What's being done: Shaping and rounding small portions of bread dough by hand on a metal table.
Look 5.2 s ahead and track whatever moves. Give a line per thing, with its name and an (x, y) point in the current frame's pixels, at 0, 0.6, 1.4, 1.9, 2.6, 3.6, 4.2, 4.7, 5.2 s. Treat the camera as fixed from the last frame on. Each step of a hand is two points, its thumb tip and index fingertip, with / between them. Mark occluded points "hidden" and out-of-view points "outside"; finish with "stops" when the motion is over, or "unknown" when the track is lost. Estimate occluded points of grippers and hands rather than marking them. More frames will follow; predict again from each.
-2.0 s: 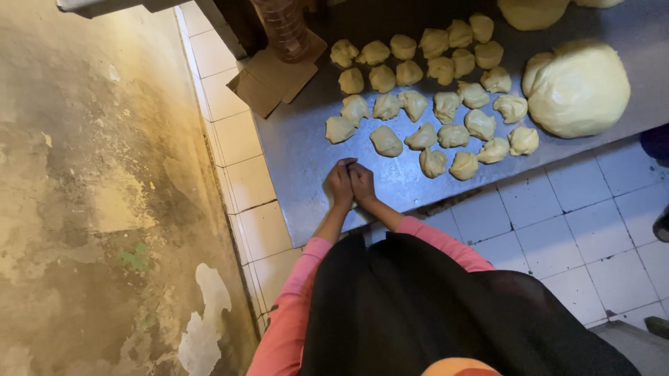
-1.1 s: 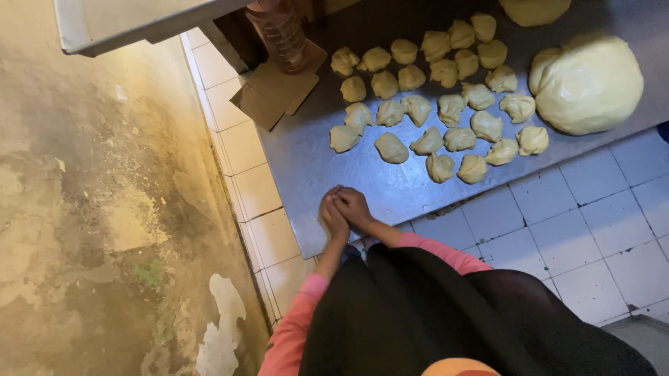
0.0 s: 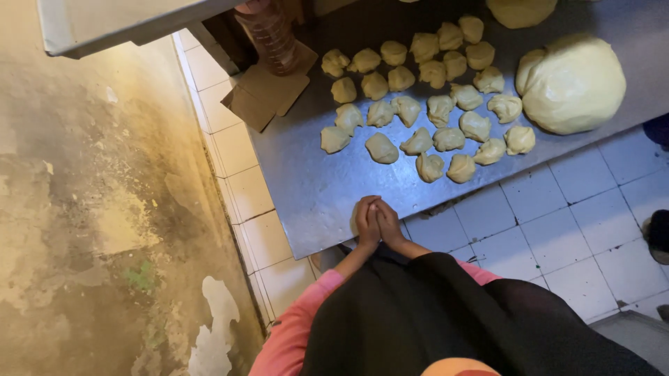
small dough portion: (356, 218) (354, 220) (344, 217) (355, 172) (375, 177) (353, 186) (367, 177) (381, 205) (348, 199)
left hand: (372, 204)/(377, 199) (342, 216)/(352, 205) (339, 210)/(345, 200) (347, 166)/(357, 160) (368, 168)/(374, 160) (343, 180)/(348, 169) (363, 169)/(365, 163) (376, 199)/(375, 188) (340, 195)/(344, 184)
right hand: (376, 208)/(370, 202) (347, 217)/(347, 212) (343, 208)/(342, 209) (351, 169)/(352, 166) (366, 173)/(370, 169) (342, 182)/(346, 178) (360, 171)/(362, 168) (373, 201)/(375, 196) (339, 195)/(342, 191)

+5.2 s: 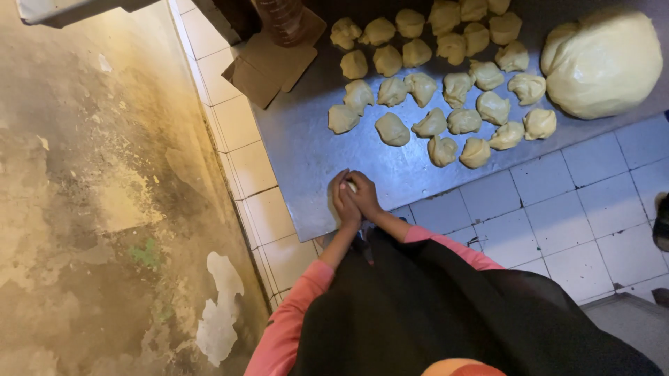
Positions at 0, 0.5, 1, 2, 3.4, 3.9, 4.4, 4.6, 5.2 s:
small dough portion: (351, 188) (378, 163) (361, 201) hidden hidden hidden hidden hidden hidden
small dough portion: (392, 129) (392, 129) (392, 129) (392, 129) (405, 134) (455, 144) (389, 167) (360, 214) (368, 209)
left hand: (343, 183)/(348, 172) (372, 153)/(379, 148) (355, 194)/(357, 184) (359, 154)/(368, 150) unknown
right hand: (342, 183)/(345, 179) (371, 157)/(374, 153) (353, 198)/(353, 193) (364, 159)/(364, 155) (398, 140)/(397, 130) (446, 149)/(447, 138) (393, 177)/(384, 161) (370, 219)/(351, 206) (366, 204)/(362, 195)

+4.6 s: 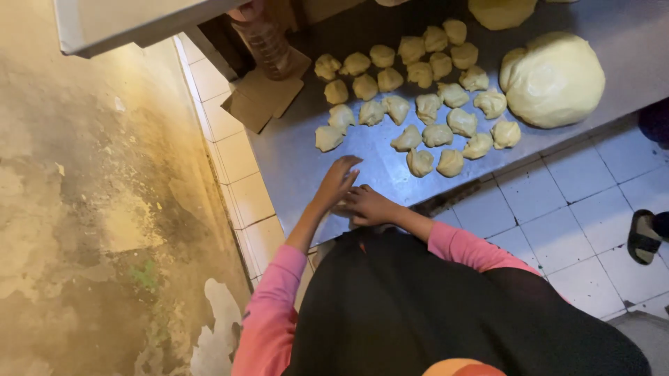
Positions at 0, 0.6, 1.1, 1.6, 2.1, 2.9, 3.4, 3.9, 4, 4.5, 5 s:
small dough portion: (343, 207) (353, 206) (354, 208) (355, 211) (357, 213) (350, 204) hidden hidden hidden (368, 193) (339, 206)
left hand: (358, 172)/(359, 160) (344, 183)/(357, 182) (312, 178)/(324, 168) (361, 158)/(368, 152) (354, 204)/(355, 193) (342, 198)/(346, 188) (323, 173)/(329, 162) (354, 158)/(358, 152) (340, 157)/(345, 149) (363, 184)/(367, 178) (334, 203)/(336, 192)
right hand: (355, 217)/(338, 204) (353, 204)/(349, 196) (321, 181)/(322, 177) (360, 163)/(362, 158) (354, 211)/(352, 202) (346, 201)/(346, 195) (325, 175)/(329, 170) (354, 164)/(355, 160) (340, 162)/(343, 157) (361, 190)/(363, 185) (332, 205)/(334, 198)

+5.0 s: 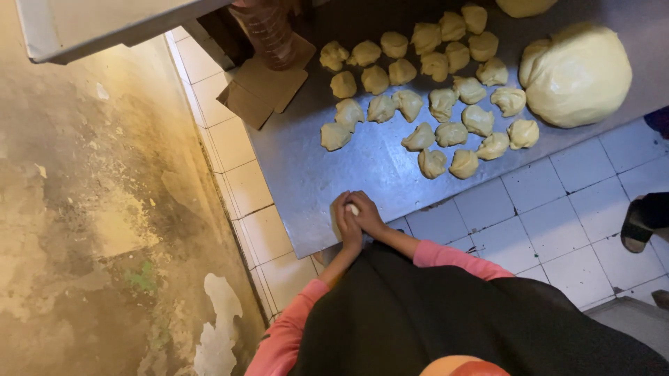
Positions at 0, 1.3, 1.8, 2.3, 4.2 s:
small dough portion: (352, 210) (356, 185) (360, 196) (365, 207) hidden
small dough portion: (464, 163) (464, 163) (464, 163) (464, 163) (532, 96)
left hand: (347, 207)/(348, 195) (347, 178)/(353, 169) (370, 168)/(377, 164) (362, 205)/(358, 187) (375, 49)/(373, 42)
right hand: (345, 209)/(346, 201) (349, 182)/(352, 176) (372, 172)/(375, 168) (368, 202)/(368, 189) (522, 126)/(552, 101)

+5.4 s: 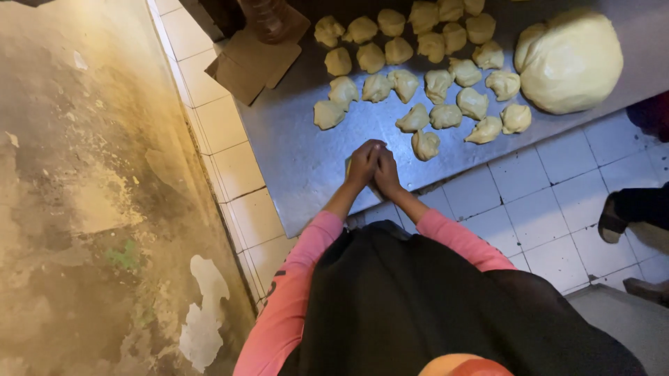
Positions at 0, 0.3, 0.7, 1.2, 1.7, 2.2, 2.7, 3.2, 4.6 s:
small dough portion: (353, 167) (353, 183) (353, 205) (347, 202) (341, 199) (336, 197) (356, 201) (377, 205) (344, 191)
left hand: (376, 149)/(382, 147) (330, 163)/(339, 153) (372, 191)/(375, 184) (324, 168)/(335, 160) (365, 168)/(369, 164) (338, 192)/(337, 180) (373, 158)/(375, 151) (380, 198)/(378, 185) (344, 188)/(338, 175)
right hand: (370, 159)/(371, 158) (330, 169)/(332, 163) (367, 201)/(365, 191) (330, 172)/(330, 166) (365, 178)/(364, 169) (334, 193)/(336, 188) (366, 165)/(367, 156) (373, 204)/(372, 197) (338, 190)/(338, 182)

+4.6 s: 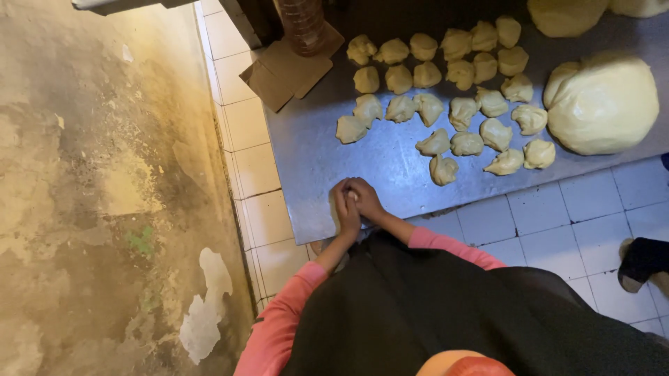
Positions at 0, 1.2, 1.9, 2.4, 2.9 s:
small dough portion: (352, 195) hidden hidden (384, 210) hidden
left hand: (353, 192)/(348, 178) (390, 168)/(390, 161) (384, 176)/(385, 170) (380, 202)/(380, 192) (371, 188)/(365, 171)
right hand: (346, 194)/(347, 185) (385, 171)/(384, 168) (381, 180)/(381, 175) (377, 206)/(378, 199) (366, 176)/(366, 173)

